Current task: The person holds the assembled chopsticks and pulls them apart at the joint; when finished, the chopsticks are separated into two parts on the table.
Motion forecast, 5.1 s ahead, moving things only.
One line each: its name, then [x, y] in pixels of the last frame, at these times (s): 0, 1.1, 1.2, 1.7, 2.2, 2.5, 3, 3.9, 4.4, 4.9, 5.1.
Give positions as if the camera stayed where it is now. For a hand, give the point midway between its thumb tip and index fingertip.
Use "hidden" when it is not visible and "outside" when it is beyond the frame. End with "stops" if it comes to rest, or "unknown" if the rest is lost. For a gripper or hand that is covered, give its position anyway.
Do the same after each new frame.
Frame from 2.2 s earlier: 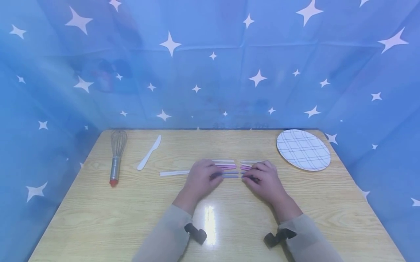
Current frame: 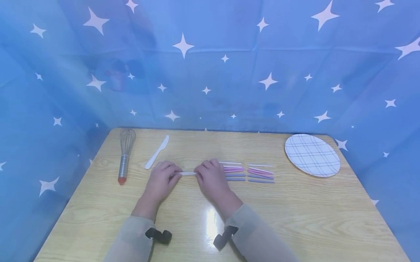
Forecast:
white jointed chopstick: [188, 175] [193, 175] [193, 175] [203, 178] [215, 180] [228, 182] [246, 186] [250, 185] [252, 186] [214, 171] [220, 173]
left hand: [187, 173] [197, 176] [198, 176] [207, 179] [220, 182] [231, 183] [249, 186] [257, 185] [257, 187] [228, 172] [233, 174]
right hand: [200, 173] [202, 176] [202, 176] [212, 179] [225, 182] [236, 184] [255, 188] [257, 186] [259, 188] [287, 182] [281, 184]

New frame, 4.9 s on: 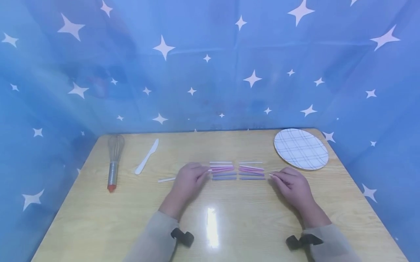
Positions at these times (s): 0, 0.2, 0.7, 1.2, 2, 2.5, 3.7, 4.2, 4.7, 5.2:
white jointed chopstick: [203, 172] [210, 173] [225, 178] [226, 184] [225, 182] stops
white jointed chopstick: [176, 178] [176, 178] [176, 178] [176, 178] [176, 178] [176, 178] [179, 178] [190, 182] [193, 183] [201, 183]
white chopstick half: [279, 176] [274, 179] [254, 182] [253, 183] [251, 182] [250, 182] stops
left hand: [218, 171] [223, 173] [237, 178] [239, 183] [238, 180] [229, 178] [182, 178] [197, 182] [205, 183] [211, 184]
right hand: [276, 177] [270, 180] [254, 182] [251, 183] [249, 182] [249, 181] [221, 179] [206, 182] [206, 183] [213, 184]

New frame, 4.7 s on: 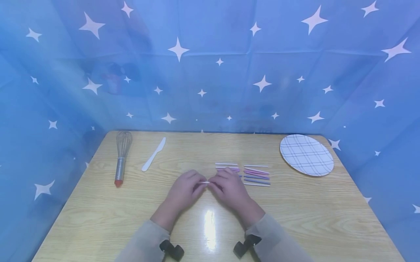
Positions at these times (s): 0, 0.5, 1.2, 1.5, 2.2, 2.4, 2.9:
white jointed chopstick: [205, 183] [213, 183] [238, 185] [245, 186] [232, 182] [227, 180] hidden
left hand: [211, 184] [218, 185] [243, 186] [249, 187] [243, 183] [237, 181] unknown
right hand: [212, 184] [219, 184] [245, 187] [252, 189] [258, 186] [265, 186] unknown

